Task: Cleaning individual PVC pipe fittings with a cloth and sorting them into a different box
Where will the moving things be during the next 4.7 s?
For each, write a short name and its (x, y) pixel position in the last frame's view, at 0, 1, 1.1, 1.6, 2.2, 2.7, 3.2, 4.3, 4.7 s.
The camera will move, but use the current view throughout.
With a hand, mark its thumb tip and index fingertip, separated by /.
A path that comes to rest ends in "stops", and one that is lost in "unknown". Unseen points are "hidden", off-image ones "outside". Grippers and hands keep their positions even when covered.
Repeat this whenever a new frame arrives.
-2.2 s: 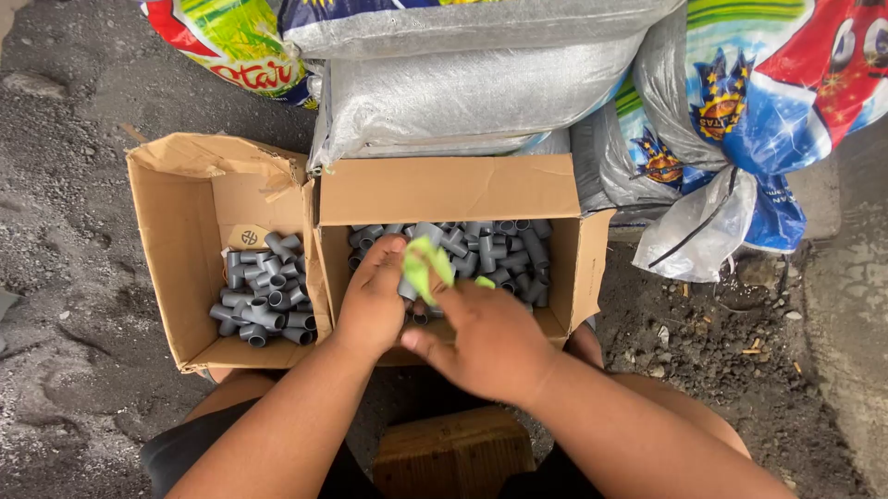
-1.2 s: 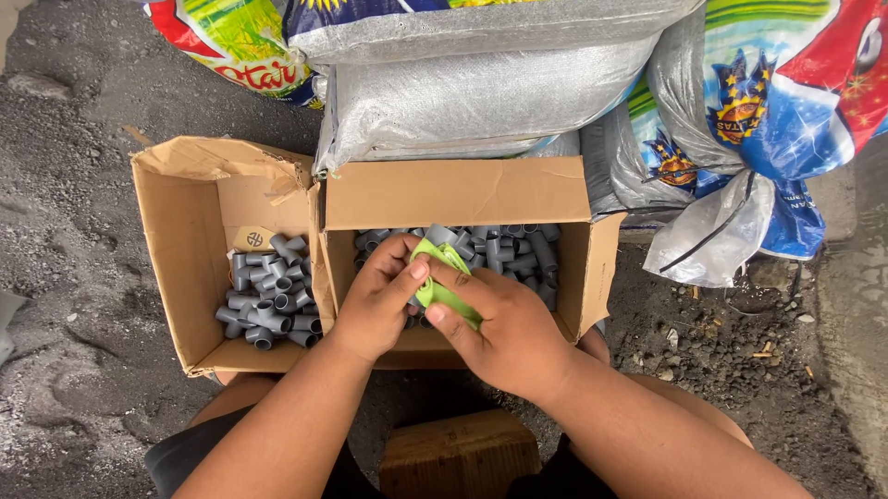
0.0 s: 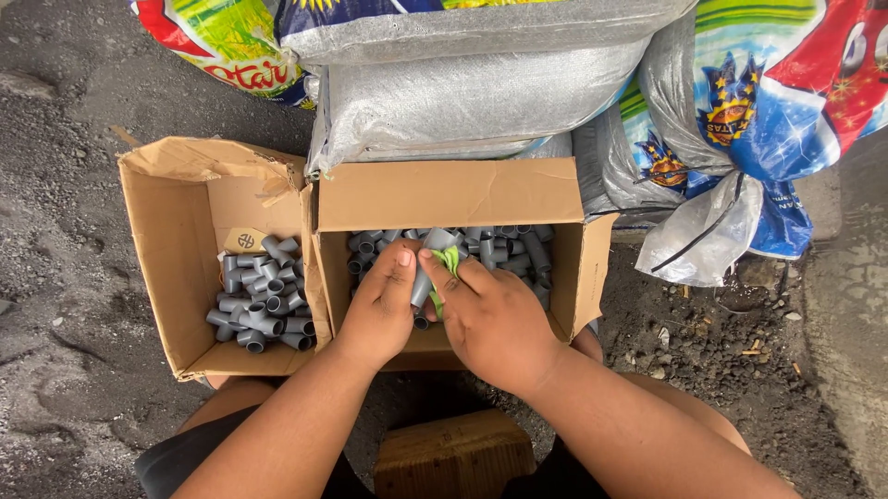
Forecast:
light green cloth: (445, 266) (446, 257) (466, 263) (444, 266) (466, 268) (469, 288) (459, 296) (457, 281) (461, 299)
left hand: (405, 251)/(442, 261) (407, 248)/(437, 259) (412, 249)/(426, 276) (407, 253)/(436, 269) (437, 266)/(447, 263) (444, 287)/(437, 242) (440, 279)/(422, 261) (406, 289)/(418, 273) (434, 289)/(426, 244)
right hand: (447, 296)/(423, 258) (444, 276)/(435, 258) (431, 305)/(420, 276) (444, 285)/(434, 269) (467, 263)/(461, 235) (466, 262)/(456, 241) (462, 270)/(452, 250) (444, 278)/(438, 257) (460, 263)/(458, 252)

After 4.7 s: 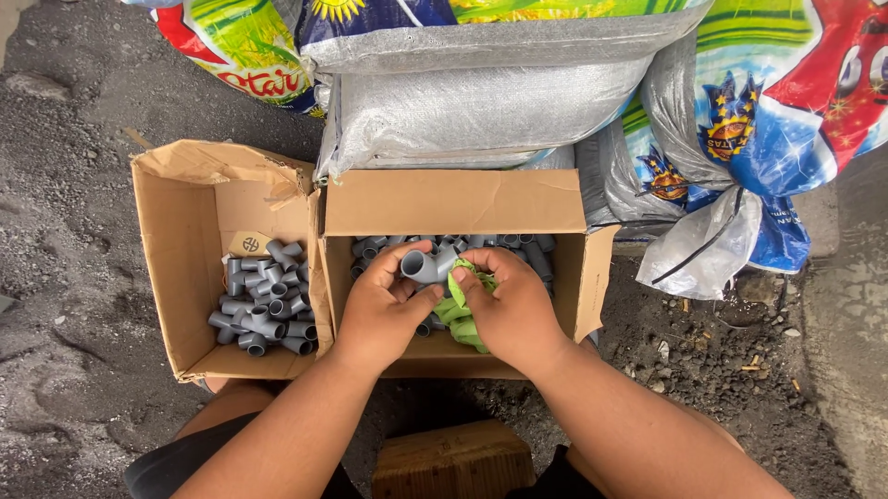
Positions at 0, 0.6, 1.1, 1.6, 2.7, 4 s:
light green cloth: (463, 305) (475, 274) (461, 300) (464, 294) (456, 290) (478, 326)
gray PVC tee fitting: (430, 265) (445, 281) (440, 291) (437, 294) (428, 292) (432, 299)
left hand: (437, 294)/(430, 250) (437, 295)/(444, 260) (425, 297)/(445, 270) (425, 302)/(444, 274) (431, 287)/(430, 265) (429, 320)/(434, 274)
right hand: (463, 269)/(461, 259) (473, 261)/(465, 246) (465, 277)/(442, 254) (457, 275)/(437, 258) (447, 281)/(438, 255) (442, 317)/(455, 320)

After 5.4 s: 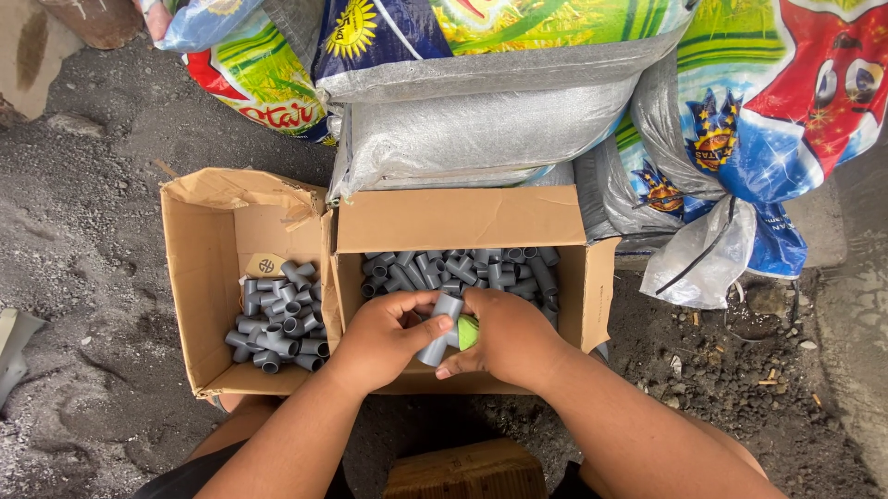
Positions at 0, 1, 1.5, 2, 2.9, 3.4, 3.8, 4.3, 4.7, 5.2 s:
light green cloth: (468, 331) (442, 300) (455, 307) (447, 302) (435, 312) (427, 341) (437, 336) (483, 334) (506, 328) (613, 312)
gray PVC tee fitting: (440, 328) (432, 315) (443, 303) (434, 317) (417, 316) (401, 323) (407, 328) (330, 303) (298, 313) (290, 300)
left hand: (449, 323)/(444, 298) (418, 282)/(442, 288) (422, 288)/(449, 311) (417, 287)/(411, 324) (397, 302)/(404, 290) (379, 329)/(374, 295) (387, 330)/(381, 294) (335, 305)/(317, 304) (310, 318)/(278, 320) (379, 319)/(367, 305)
right hand: (442, 376)/(464, 325) (443, 322)/(426, 298) (434, 336)/(437, 336) (445, 305)/(436, 275) (422, 347)/(418, 349) (428, 348)/(413, 326) (442, 342)/(426, 321) (481, 288)/(475, 273) (517, 266)/(511, 254) (662, 237)/(662, 223)

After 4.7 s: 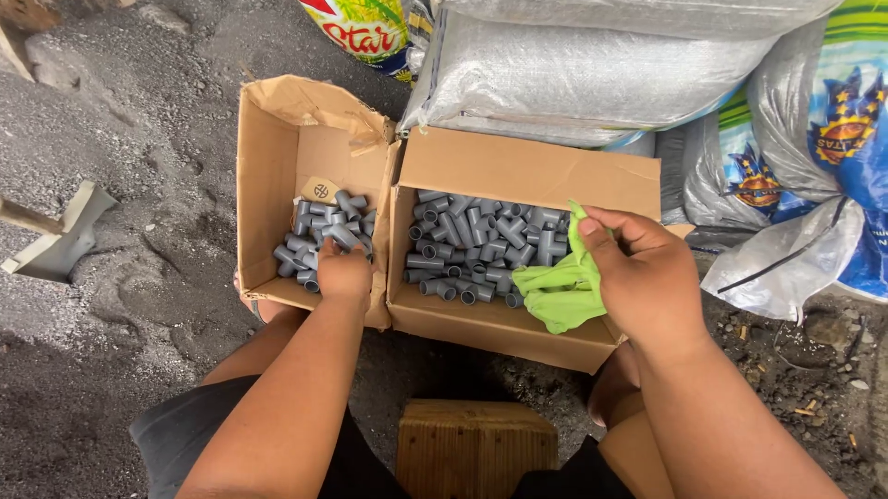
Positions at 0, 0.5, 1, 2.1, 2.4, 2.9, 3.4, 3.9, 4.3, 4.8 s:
light green cloth: (565, 284) (687, 288) (706, 305) (643, 283) (594, 288) (510, 269) (507, 192) (519, 224) (535, 199) (536, 226)
gray PVC tee fitting: hidden (508, 278) (514, 277) (545, 241) (527, 253) (503, 258) (488, 190) (493, 194) (502, 201) (513, 202)
left hand: (358, 245)/(327, 243) (424, 259)/(415, 244) (518, 282)/(508, 260) (533, 263)/(532, 242) (513, 284)/(505, 241) (496, 279)/(496, 242) (485, 211)/(477, 174) (489, 215)/(481, 195) (502, 216)/(490, 201) (510, 222)/(495, 196)
right hand: (592, 222)/(588, 209) (769, 216)/(771, 202) (779, 255)/(785, 238) (661, 256)/(642, 241) (596, 271)/(582, 252) (514, 287)/(501, 264) (516, 212)/(510, 176) (539, 198)/(532, 168) (542, 206)/(535, 178) (552, 208)/(552, 179)

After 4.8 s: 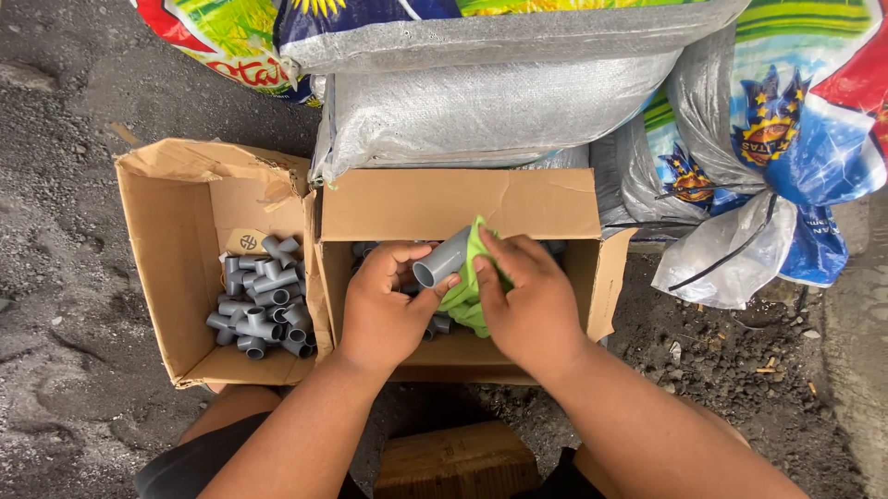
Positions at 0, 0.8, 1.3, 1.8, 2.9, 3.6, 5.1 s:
light green cloth: (470, 284) (444, 316) (449, 277) (439, 286) (441, 278) (437, 278) (440, 285)
gray PVC tee fitting: (443, 259) (413, 274) (411, 271) (409, 284) (409, 276) (417, 292) (410, 289)
left hand: (445, 276)/(425, 250) (425, 303)/(394, 279) (426, 299)/(405, 255) (413, 283)/(395, 262) (422, 294)/(391, 280) (386, 267)/(406, 299) (419, 292)/(425, 324)
right hand: (484, 261)/(479, 231) (453, 295)/(440, 269) (446, 291)/(436, 254) (439, 313)/(422, 287) (444, 306)/(432, 271) stops

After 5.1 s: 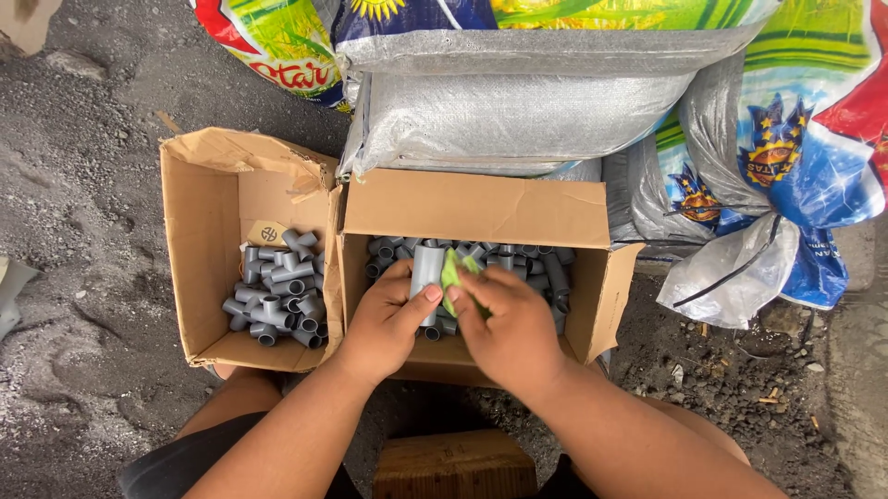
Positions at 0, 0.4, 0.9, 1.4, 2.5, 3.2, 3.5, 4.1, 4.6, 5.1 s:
light green cloth: (457, 277) (451, 286) (453, 283) (458, 277) (459, 277) (453, 281) (446, 285) (452, 281) (438, 316) (437, 318)
gray PVC tee fitting: (427, 280) (416, 277) (426, 276) (426, 274) (438, 300) (416, 283) (412, 284) (415, 282) (417, 292) (418, 309)
left hand: (436, 283)/(438, 315) (431, 286)/(433, 308) (436, 278)/(427, 312) (434, 271)/(431, 304) (431, 275)/(429, 320) (432, 268)/(424, 290) (429, 277)/(423, 286) (422, 274)/(413, 255) (393, 253)/(432, 269) (397, 262)/(438, 275)
right hand: (461, 293)/(451, 269) (450, 298)/(441, 279) (448, 296)/(443, 279) (450, 285)/(447, 260) (461, 282)/(446, 264) (451, 284)/(444, 264) (437, 301)/(431, 275) (455, 281)/(446, 258) (410, 344)/(393, 330) (430, 339)/(412, 330)

